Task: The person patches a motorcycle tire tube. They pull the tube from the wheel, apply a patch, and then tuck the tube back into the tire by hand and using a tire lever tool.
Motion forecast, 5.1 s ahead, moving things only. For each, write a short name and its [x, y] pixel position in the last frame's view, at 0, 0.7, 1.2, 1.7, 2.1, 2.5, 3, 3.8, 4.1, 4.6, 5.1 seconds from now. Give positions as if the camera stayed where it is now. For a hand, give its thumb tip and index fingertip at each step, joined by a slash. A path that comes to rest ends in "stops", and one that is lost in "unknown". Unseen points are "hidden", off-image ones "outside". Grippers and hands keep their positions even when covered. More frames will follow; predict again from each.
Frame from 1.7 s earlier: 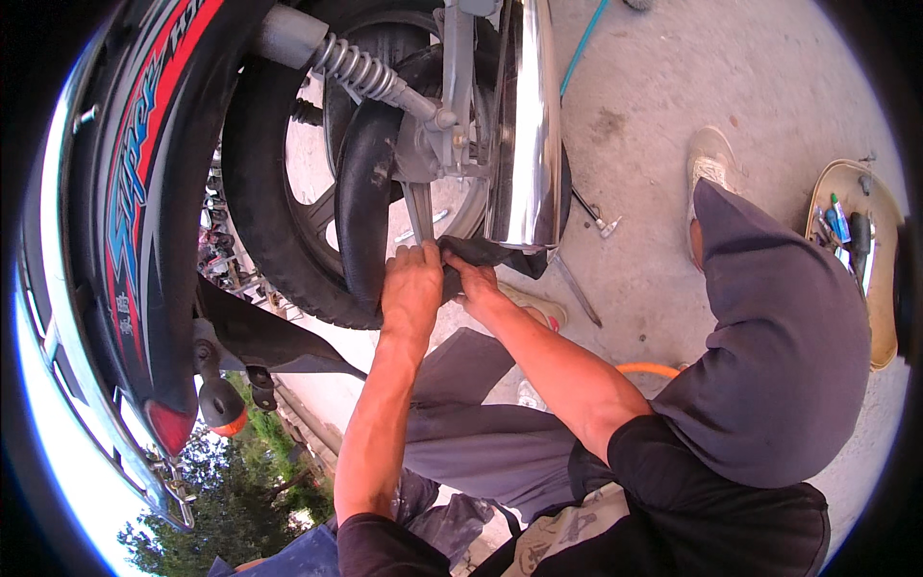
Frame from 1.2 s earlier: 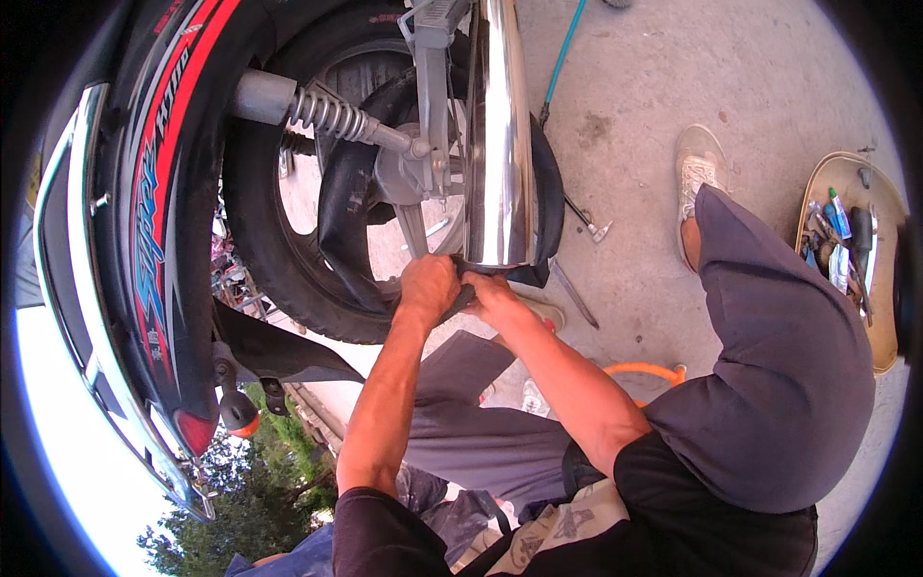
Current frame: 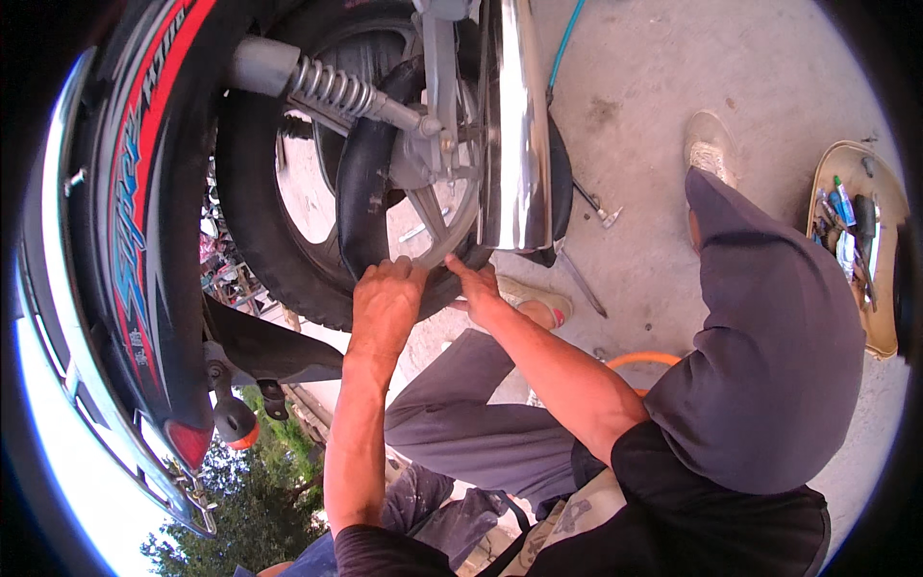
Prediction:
black rubber inner tube: [362, 195] [356, 208] [350, 199] [344, 194] [331, 190] [328, 176] [459, 307] [436, 255] [453, 267] [448, 257] [546, 189]
left hand: [413, 286]/[419, 277] [437, 317]/[410, 314] [412, 314]/[403, 291] [411, 289]/[402, 266] [395, 301]/[390, 276] [367, 281]/[326, 244] [341, 225]/[339, 184] [410, 267]/[402, 271] [437, 313]/[437, 297] [451, 278]/[434, 288] [444, 289]/[427, 287]
right hand: [445, 260]/[468, 264] [451, 268]/[459, 266] [446, 274]/[449, 277] [452, 264]/[460, 277] [484, 255]/[470, 274] [514, 259]/[512, 255] [496, 284]/[492, 297] [489, 271]/[487, 269] [448, 266]/[447, 263] [462, 266]/[466, 264] [519, 228]/[511, 238]

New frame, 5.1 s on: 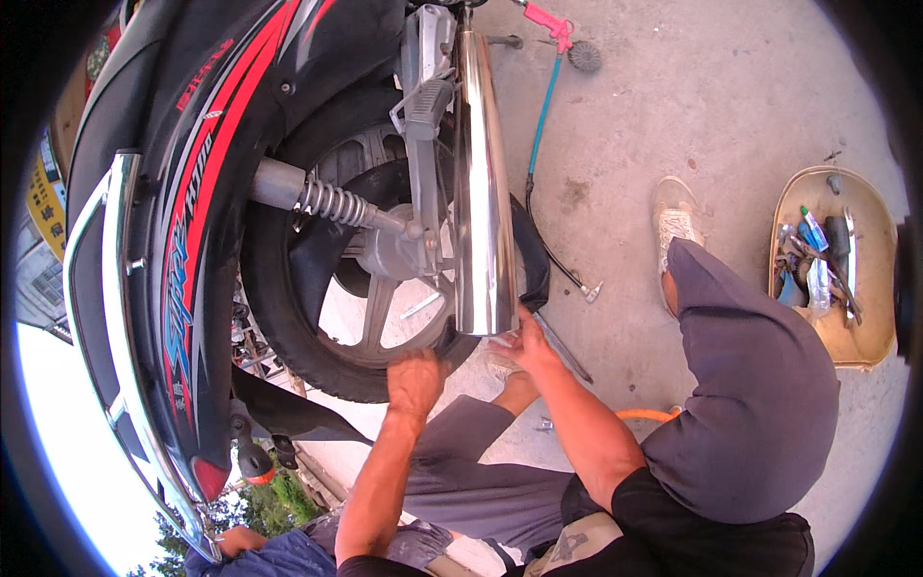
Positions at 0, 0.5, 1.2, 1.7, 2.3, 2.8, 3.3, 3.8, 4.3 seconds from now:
black rubber inner tube: [532, 267] [487, 376] [452, 329] [460, 327] [465, 345] [466, 347] [478, 344] [462, 325] [462, 333]
left hand: [442, 362]/[426, 361] [423, 367]/[427, 348] [424, 335]/[413, 336] [440, 355]/[440, 357] [447, 353]/[443, 358] [449, 364]/[443, 359] [440, 372]/[432, 339] [444, 357]/[434, 346] [452, 354]/[447, 349]
right hand: [510, 305]/[504, 313] [504, 353]/[517, 350] [515, 308]/[507, 309] [471, 354]/[471, 330] [476, 317]/[474, 320] [500, 301]/[494, 298] [512, 318]/[524, 311] [508, 281]/[500, 279] [463, 326]/[468, 316]

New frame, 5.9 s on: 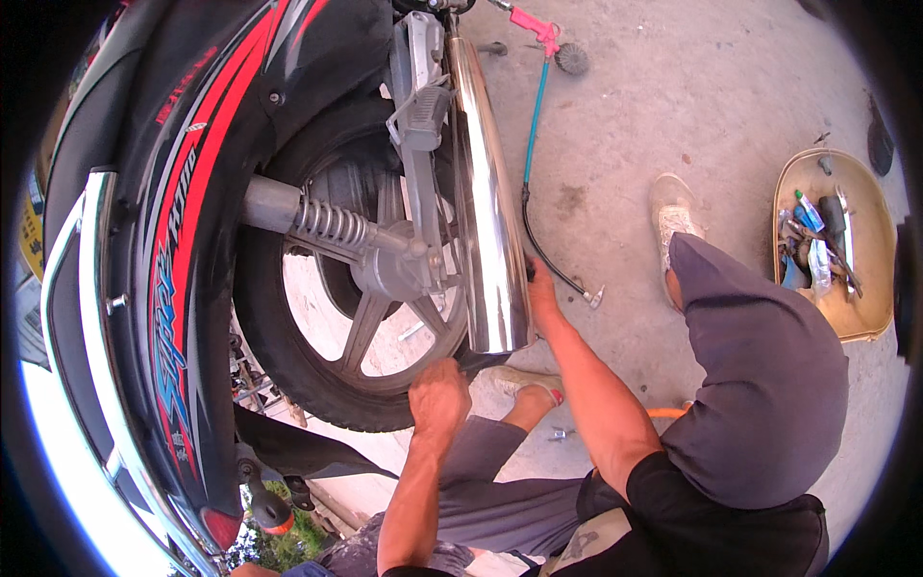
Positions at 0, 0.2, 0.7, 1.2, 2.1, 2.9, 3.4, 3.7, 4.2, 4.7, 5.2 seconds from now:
left hand: [461, 378]/[454, 377] [454, 392]/[449, 384] [443, 362]/[443, 358] [459, 374]/[460, 353] [471, 380]/[455, 364] [445, 381]/[443, 377] [467, 384]/[467, 368] [465, 372]/[464, 362] [458, 366]/[453, 371] [467, 377]/[451, 371] [460, 367]/[454, 358]
right hand: [507, 283]/[516, 264] [487, 309]/[490, 297] [531, 276]/[524, 284] [476, 343]/[474, 335] [510, 319]/[513, 308] [500, 321]/[500, 318] [467, 344]/[466, 337] [470, 340]/[472, 331] [476, 342]/[480, 333] [509, 321]/[511, 308] [480, 344]/[476, 338]

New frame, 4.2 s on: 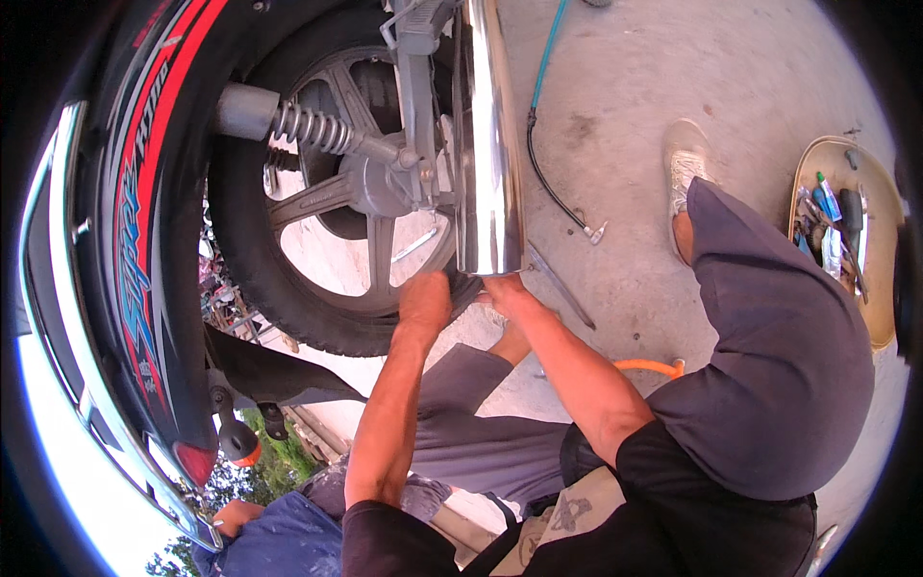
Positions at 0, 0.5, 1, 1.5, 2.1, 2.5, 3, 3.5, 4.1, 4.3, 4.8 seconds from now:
black rubber inner tube: [461, 286] [461, 281] [461, 281] [465, 281] [456, 284] [455, 234] [459, 240] [487, 268] hidden hidden hidden
motorcycle rear wheel with tire: [375, 180] [377, 181] [374, 188] [376, 182] [379, 185] [378, 180] [382, 178] [396, 163] [399, 170] [405, 166] [395, 168]
left hand: [448, 289]/[442, 294] [456, 301]/[440, 294] [449, 290]/[444, 280] [455, 291]/[446, 290] [438, 315]/[432, 305] [449, 282]/[439, 250] [454, 279]/[448, 270] [475, 307]/[466, 296] [476, 290]/[477, 283] [476, 292]/[475, 285] [486, 265]/[478, 254]
right hand: [469, 266]/[474, 258] [505, 247]/[508, 235] [473, 269]/[469, 263] [476, 288]/[473, 259] [500, 245]/[499, 241] [469, 237]/[474, 237] [475, 236]/[483, 215] [488, 258]/[488, 262] [496, 243]/[475, 230] stops

